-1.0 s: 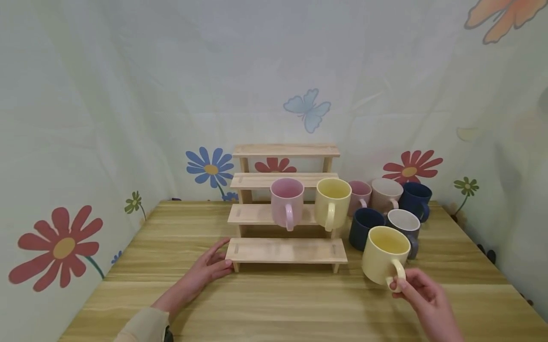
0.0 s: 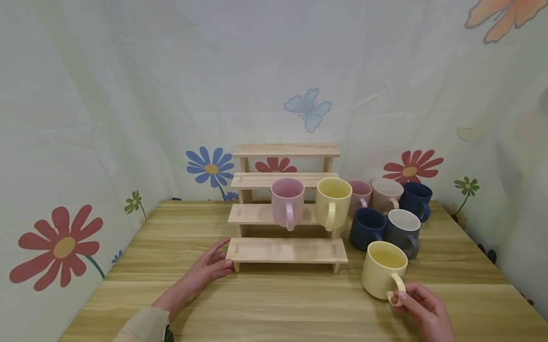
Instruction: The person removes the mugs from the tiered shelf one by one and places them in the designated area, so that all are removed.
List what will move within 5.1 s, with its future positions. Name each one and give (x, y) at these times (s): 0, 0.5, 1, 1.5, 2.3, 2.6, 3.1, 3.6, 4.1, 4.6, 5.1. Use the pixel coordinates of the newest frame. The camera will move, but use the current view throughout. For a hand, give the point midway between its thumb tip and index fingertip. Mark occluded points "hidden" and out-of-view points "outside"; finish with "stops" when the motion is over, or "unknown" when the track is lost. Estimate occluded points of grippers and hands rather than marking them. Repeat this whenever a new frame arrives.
right hand: (386, 287) (389, 290) (389, 291) (389, 288) (387, 286) (393, 277) (406, 259) (388, 236) (341, 220) (301, 212) (284, 212)

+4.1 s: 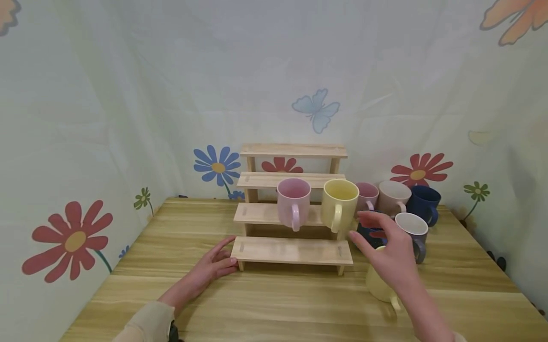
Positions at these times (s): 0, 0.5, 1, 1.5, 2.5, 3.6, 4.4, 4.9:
pink mug: (294, 201) (294, 201) (294, 201) (294, 201) (293, 202) (297, 189) (349, 203) (388, 218)
right hand: (347, 222) (306, 213) (290, 212) (285, 216) (284, 215) (298, 210) (350, 227) (394, 246)

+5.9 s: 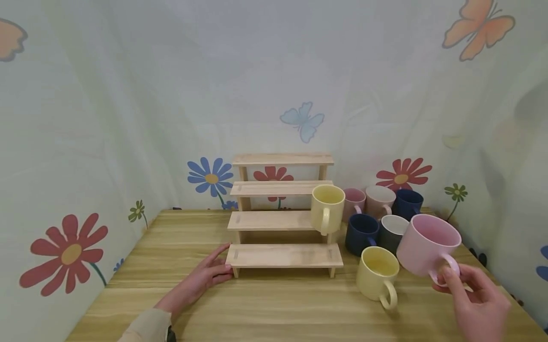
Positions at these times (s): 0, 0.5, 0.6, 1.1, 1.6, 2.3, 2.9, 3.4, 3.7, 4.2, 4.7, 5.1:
pink mug: (427, 246) (426, 252) (427, 254) (430, 268) (417, 275) (417, 273) stops
right hand: (432, 263) (436, 270) (437, 272) (437, 282) (424, 287) (420, 287) (418, 286) (420, 286) (423, 277) (413, 246) (373, 225) (338, 221)

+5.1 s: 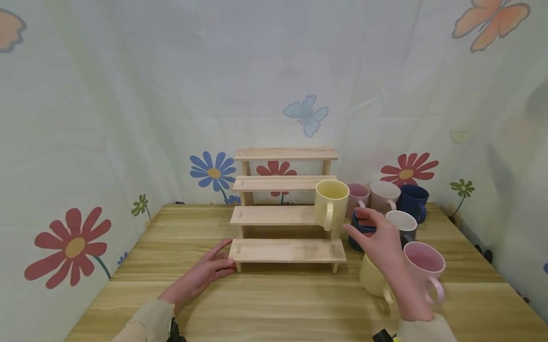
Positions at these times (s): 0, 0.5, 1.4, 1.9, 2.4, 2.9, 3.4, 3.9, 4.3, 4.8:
yellow mug: (331, 203) (331, 203) (332, 203) (340, 197) (363, 190) (387, 188) (424, 192) (458, 208) (467, 231) (465, 248)
right hand: (342, 217) (320, 215) (319, 216) (331, 210) (355, 205) (384, 204) (421, 212) (460, 227) (471, 244) (468, 260)

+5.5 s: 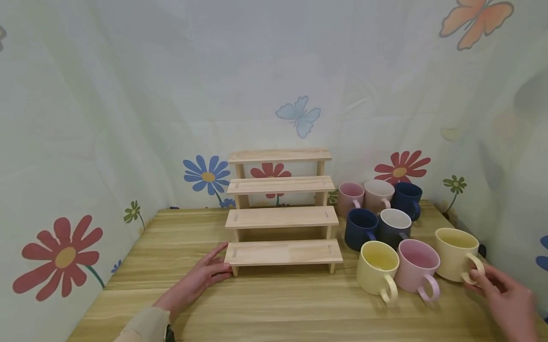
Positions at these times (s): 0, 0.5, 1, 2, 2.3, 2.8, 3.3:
right hand: (458, 261) (471, 268) (467, 274) stops

